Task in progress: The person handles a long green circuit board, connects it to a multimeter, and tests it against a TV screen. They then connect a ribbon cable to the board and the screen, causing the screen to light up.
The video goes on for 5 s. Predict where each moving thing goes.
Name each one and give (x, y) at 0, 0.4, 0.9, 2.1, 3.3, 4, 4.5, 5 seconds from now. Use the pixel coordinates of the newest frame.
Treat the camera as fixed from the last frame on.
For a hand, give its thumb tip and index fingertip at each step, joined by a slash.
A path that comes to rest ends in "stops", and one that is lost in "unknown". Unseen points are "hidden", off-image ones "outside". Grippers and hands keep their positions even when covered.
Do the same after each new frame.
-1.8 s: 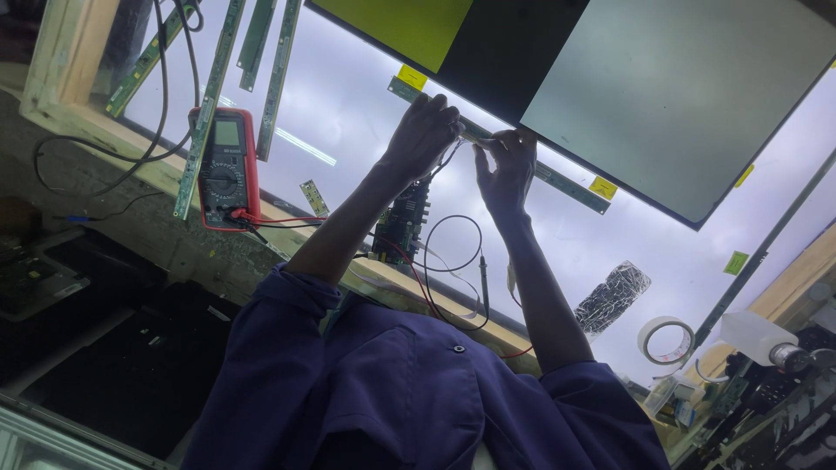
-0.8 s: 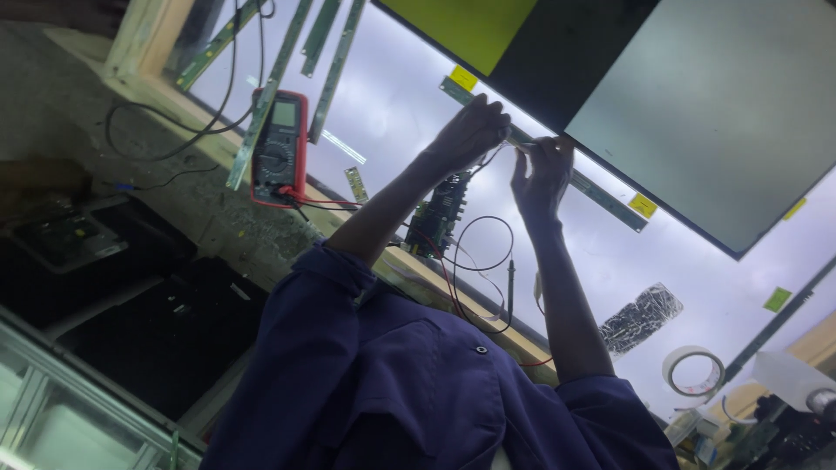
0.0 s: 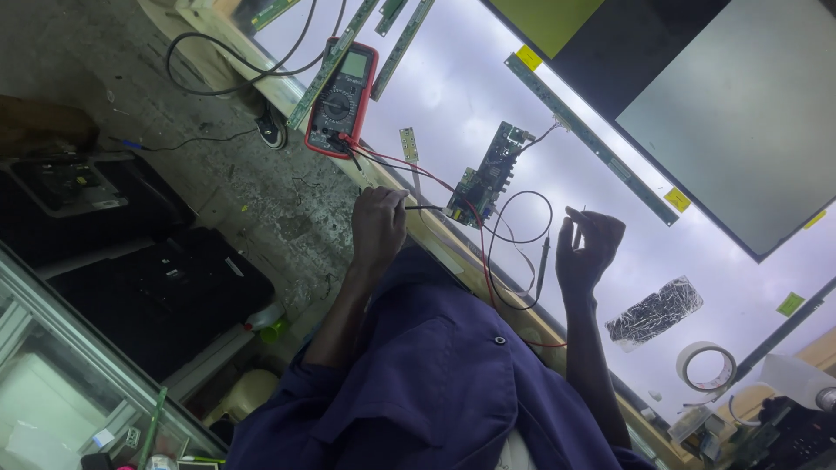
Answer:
left hand: (407, 199)/(410, 195) (402, 203)/(407, 193) (405, 195)/(408, 170) (414, 185)/(415, 158) (408, 185)/(407, 161) stops
right hand: (572, 219)/(569, 208) (600, 217)/(588, 209) (605, 219)/(591, 215) (610, 213)/(598, 212) (603, 216)/(589, 215) (632, 199)/(672, 192) (617, 205)/(622, 188) (620, 207)/(624, 189)

